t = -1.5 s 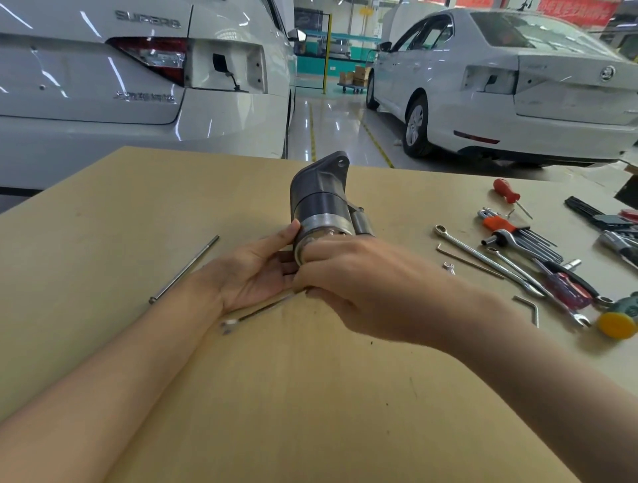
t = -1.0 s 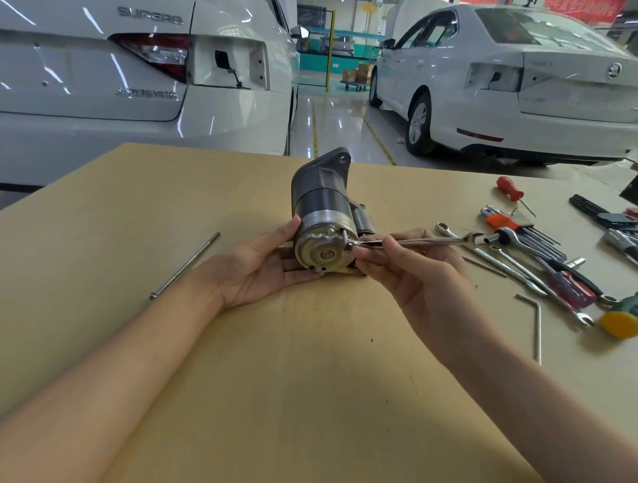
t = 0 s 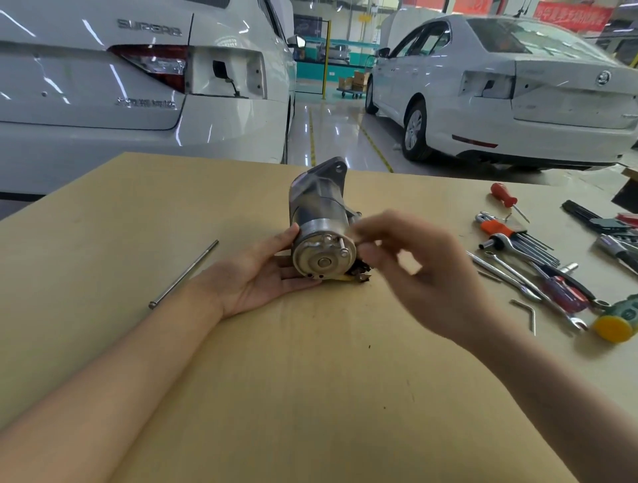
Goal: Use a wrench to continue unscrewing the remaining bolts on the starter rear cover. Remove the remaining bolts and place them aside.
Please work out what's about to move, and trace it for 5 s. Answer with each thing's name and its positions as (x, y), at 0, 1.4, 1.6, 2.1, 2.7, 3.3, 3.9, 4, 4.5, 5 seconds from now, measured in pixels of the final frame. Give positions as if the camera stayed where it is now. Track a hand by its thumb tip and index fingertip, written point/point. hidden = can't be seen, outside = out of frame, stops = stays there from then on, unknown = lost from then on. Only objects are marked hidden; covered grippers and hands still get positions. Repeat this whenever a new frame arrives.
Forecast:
silver open-end wrench: (462, 308) (462, 308) (462, 308) (462, 308) (462, 308) (416, 248) (391, 250) (388, 252) (392, 242) (383, 245)
long steel through bolt: (344, 250) (309, 290) (311, 284) (221, 267) (219, 284) hidden hidden hidden hidden (221, 269)
left hand: (297, 230)/(318, 242) (325, 221)/(326, 263) (317, 258)/(324, 267) (231, 249)/(227, 250) (235, 272)/(227, 265) (297, 227)/(297, 226) (308, 229)/(309, 226) (308, 229)/(309, 227) (305, 224)/(315, 246) (316, 225)/(330, 236)
right hand: (362, 244)/(346, 235) (278, 331)/(322, 428) (272, 330)/(304, 417) (280, 332)/(287, 387) (437, 279)/(459, 276) (412, 233)/(414, 241) (388, 240)/(385, 243) (382, 244)/(382, 247) (398, 241)/(393, 239) (393, 245)/(396, 245)

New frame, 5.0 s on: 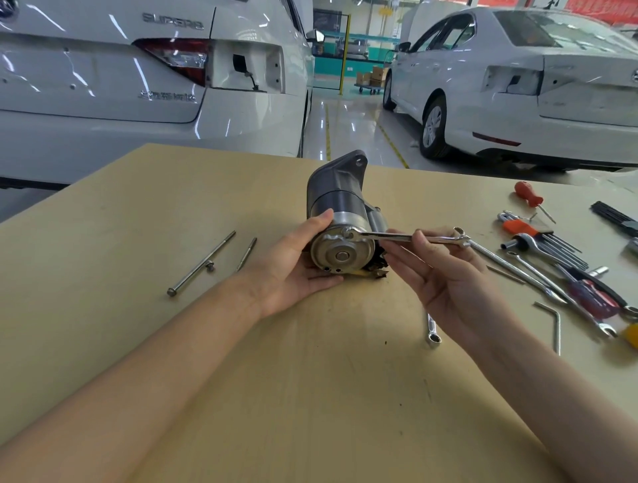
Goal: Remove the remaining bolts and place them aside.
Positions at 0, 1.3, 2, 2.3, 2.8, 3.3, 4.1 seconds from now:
starter motor body: (339, 197) (335, 199) (339, 197) (338, 197) (338, 197) (337, 178) (339, 197)
round silver starter rear cover: (342, 246) (341, 244) (342, 243) (341, 244) (341, 244) (332, 265) (342, 244)
silver open-end wrench: (407, 238) (354, 170) (408, 225) (402, 234) (406, 218) (273, 238) (408, 231)
left hand: (335, 217)/(348, 230) (336, 217)/(355, 230) (324, 212)/(344, 234) (324, 212)/(347, 236) (326, 215)/(348, 235) (324, 229)/(343, 239) (324, 215)/(348, 238)
right hand: (413, 240)/(417, 239) (353, 179)/(350, 169) (414, 216)/(412, 221) (403, 230)/(404, 234) (408, 210)/(408, 213) (280, 229)/(267, 231) (409, 224)/(399, 228)

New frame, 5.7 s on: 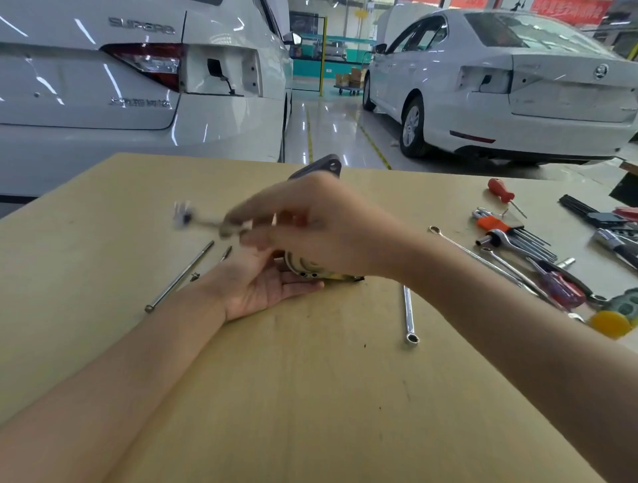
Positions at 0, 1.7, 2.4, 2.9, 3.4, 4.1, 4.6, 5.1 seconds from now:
starter motor body: (319, 169) (319, 170) (314, 202) (313, 203) (312, 185) (314, 203) (323, 165) (313, 202)
round silver starter rear cover: (307, 267) (306, 261) (317, 250) (317, 250) (310, 247) (317, 250) (310, 256) (311, 246)
silver open-end wrench: (229, 227) (250, 210) (377, 227) (361, 190) (245, 230) (377, 238) (274, 192) (349, 229)
left hand: (297, 234)/(308, 246) (294, 231)/(310, 246) (296, 220)/(324, 244) (298, 220)/(326, 243) (295, 247)/(309, 250) (293, 219)/(328, 241) (297, 226)/(325, 243) (298, 221)/(323, 240)
right hand: (255, 232)/(227, 229) (271, 217)/(253, 215) (379, 220)/(379, 222) (353, 192)/(355, 184) (259, 235)/(248, 231) (378, 230)/(381, 230) (281, 202)/(263, 192) (347, 221)/(344, 227)

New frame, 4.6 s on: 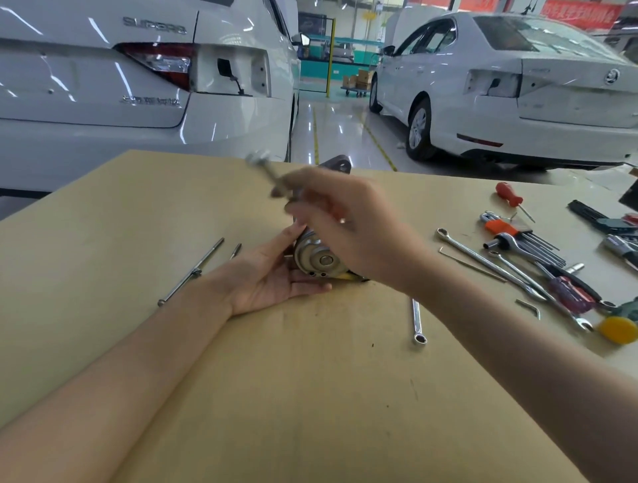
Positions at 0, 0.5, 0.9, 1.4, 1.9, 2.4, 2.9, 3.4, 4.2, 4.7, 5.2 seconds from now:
starter motor body: (334, 165) (323, 202) (325, 203) (325, 202) (323, 197) (323, 204) stops
round silver starter rear cover: (319, 255) (320, 245) (324, 249) (325, 251) (325, 251) (325, 251) (326, 251) (328, 234) (330, 252) stops
silver open-end wrench: (287, 191) (360, 229) (387, 237) (389, 222) (257, 290) (382, 234) (384, 232) (259, 302) (432, 274) (429, 262) (436, 291)
left hand: (307, 226)/(333, 243) (309, 221)/(331, 240) (304, 219)/(335, 242) (314, 218)/(336, 241) (295, 249)/(307, 260) (317, 225)/(340, 245) (310, 218)/(337, 242) (305, 226)/(332, 256) (351, 236)/(309, 207) (344, 230)/(309, 205) (350, 236)/(311, 203)
right hand: (294, 201)/(276, 190) (358, 221)/(355, 227) (380, 228)/(383, 229) (387, 214)/(384, 219) (268, 274)/(287, 277) (381, 225)/(381, 228) (384, 223)/(383, 224) (298, 284)/(275, 290) (424, 258)/(428, 238) (421, 247)/(419, 235) (426, 274)/(437, 270)

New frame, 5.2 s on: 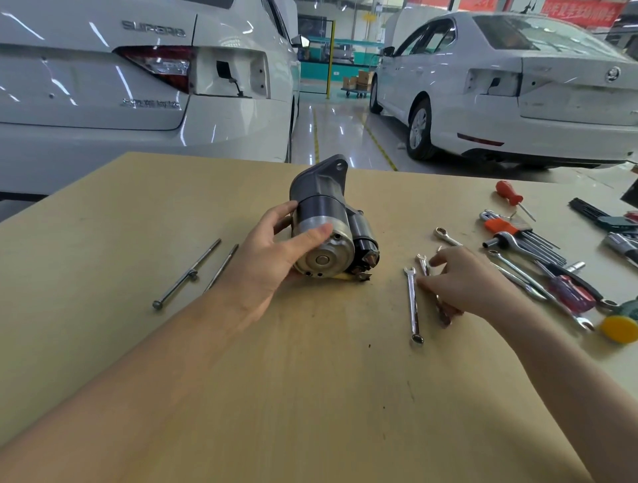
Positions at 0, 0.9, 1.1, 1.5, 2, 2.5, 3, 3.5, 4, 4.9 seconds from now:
silver open-end wrench: (434, 290) hidden hidden hidden (418, 299) stops
left hand: (344, 233)/(306, 202) (287, 252)/(307, 211) (286, 250)/(306, 211) (289, 246)/(305, 208) (316, 229)/(301, 207) (322, 220)/(332, 250) (320, 219)/(329, 243) stops
right hand: (423, 273)/(435, 268) (327, 230)/(331, 231) (329, 232)/(332, 236) (330, 237)/(329, 244) (325, 244)/(334, 237) (327, 232)/(332, 224) (318, 240)/(339, 230) (329, 236)/(331, 233) (318, 227)/(327, 231) (328, 241)/(336, 213)

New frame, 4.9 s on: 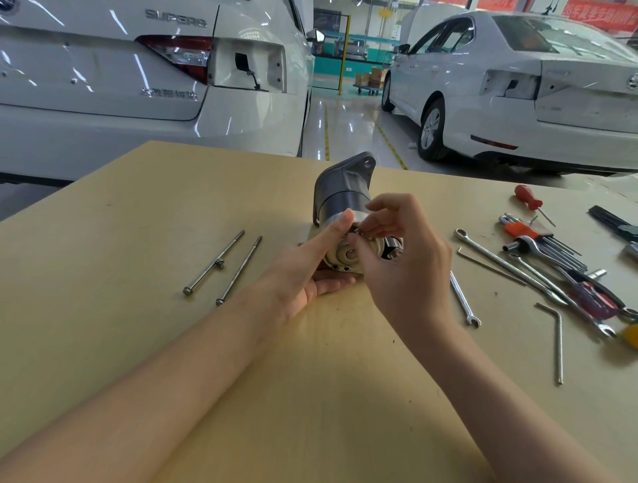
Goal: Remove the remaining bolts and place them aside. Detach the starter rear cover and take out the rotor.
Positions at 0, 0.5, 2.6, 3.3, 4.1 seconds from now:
starter motor body: (343, 197) (343, 197) (349, 199) (350, 198) (358, 194)
round silver starter rear cover: (348, 249) (348, 248) (351, 246) (352, 247) (363, 231)
short steel bolt: (355, 229) (260, 273) stops
left hand: (353, 217)/(354, 238) (353, 219)/(356, 239) (341, 212)/(357, 229) (347, 215)/(365, 232) (380, 195)/(377, 225)
right hand: (358, 237)/(369, 210) (367, 239)/(369, 202) (393, 169)/(379, 154) (389, 275)/(385, 273) (378, 285)/(391, 292)

